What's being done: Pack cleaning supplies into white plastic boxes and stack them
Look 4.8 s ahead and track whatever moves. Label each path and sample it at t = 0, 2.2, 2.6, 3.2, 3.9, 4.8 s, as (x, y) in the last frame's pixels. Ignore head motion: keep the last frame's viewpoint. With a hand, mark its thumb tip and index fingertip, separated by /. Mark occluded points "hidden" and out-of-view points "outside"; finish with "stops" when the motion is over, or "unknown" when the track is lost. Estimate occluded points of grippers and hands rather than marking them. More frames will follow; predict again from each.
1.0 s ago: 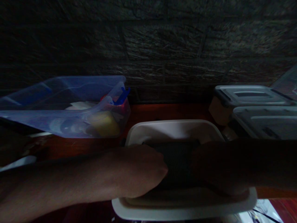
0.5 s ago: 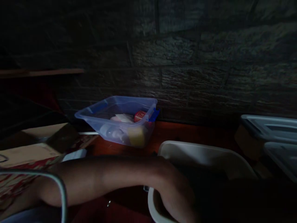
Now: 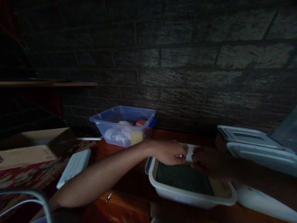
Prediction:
red pack with white label and gold pattern: (141, 123) (138, 125) (140, 122) (169, 90) (181, 109) (190, 115)
left hand: (184, 162)/(183, 165) (144, 120)/(143, 120) unknown
right hand: (192, 163)/(195, 165) (140, 123)/(142, 120) (139, 118)/(141, 115) (166, 96)/(170, 88) (186, 110)/(177, 105) (201, 118)/(196, 103)

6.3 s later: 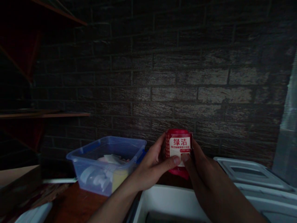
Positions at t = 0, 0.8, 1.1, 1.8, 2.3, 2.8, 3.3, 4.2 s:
left hand: (181, 159)/(177, 134) (181, 158)/(174, 130) (182, 158)/(176, 133) (183, 157)/(176, 135) (179, 156)/(179, 136) (178, 156)/(178, 135) (178, 154)/(169, 127) (180, 158)/(174, 131)
right hand: (184, 156)/(179, 140) (184, 158)/(182, 138) (186, 158)/(181, 137) (188, 157)/(183, 136) (194, 157)/(185, 137) (191, 156)/(184, 135) (192, 157)/(191, 130) (192, 157)/(190, 129)

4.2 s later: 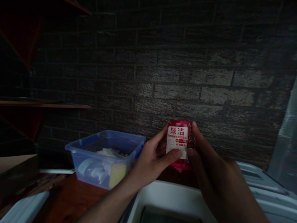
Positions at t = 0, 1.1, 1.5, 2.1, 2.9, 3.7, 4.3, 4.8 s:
red pack with white label and gold pattern: (179, 145) (176, 144) (177, 143) (178, 141) (181, 142) (185, 141) (180, 139) (175, 142)
left hand: (182, 153)/(176, 127) (185, 159)/(182, 131) (179, 149)/(168, 121) (182, 154)/(168, 120) (179, 149)/(169, 123) (174, 149)/(171, 126) (177, 144)/(177, 128) (180, 148)/(178, 132)
right hand: (194, 153)/(193, 126) (190, 161)/(190, 129) (187, 158)/(194, 126) (180, 161)/(194, 126) (183, 159)/(195, 125) (191, 152)/(188, 133) (195, 150)/(194, 126) (183, 157)/(187, 127)

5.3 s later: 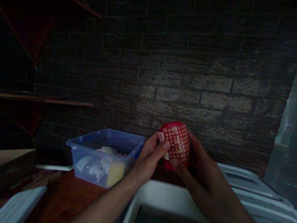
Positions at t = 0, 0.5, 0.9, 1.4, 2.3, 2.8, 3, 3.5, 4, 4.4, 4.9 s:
red pack with white label and gold pattern: (174, 144) (174, 145) (174, 145) (177, 144) (181, 139) (181, 138) (180, 137) (177, 141) (170, 144) (172, 148) (175, 143)
left hand: (169, 141)/(174, 131) (168, 136)/(175, 133) (168, 135)/(172, 128) (166, 136)/(170, 127) (174, 141)/(170, 124) (178, 146)/(171, 124) (176, 143)/(171, 125) (181, 148)/(177, 131) (175, 144)/(174, 134) (170, 140)/(176, 135) (165, 136)/(169, 129)
right hand: (177, 160)/(184, 130) (176, 163)/(184, 132) (178, 158)/(185, 130) (181, 157)/(185, 131) (185, 152)/(189, 131) (184, 152)/(189, 132) (185, 152)/(187, 133) (178, 159)/(182, 135) (181, 166)/(176, 138) (173, 161)/(173, 138) (178, 161)/(184, 132)

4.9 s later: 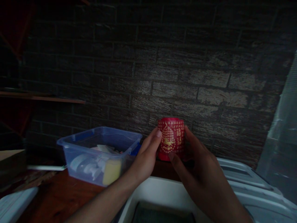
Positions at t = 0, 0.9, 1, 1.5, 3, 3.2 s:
left hand: (161, 133)/(165, 126) (161, 134)/(168, 126) (161, 134)/(168, 125) (161, 131)/(164, 121) (173, 143)/(171, 131) (175, 148)/(171, 134)
right hand: (174, 157)/(181, 128) (172, 157)/(176, 128) (173, 156)/(176, 127) (178, 159)/(183, 125) (179, 159)/(171, 136) (179, 161)/(172, 134)

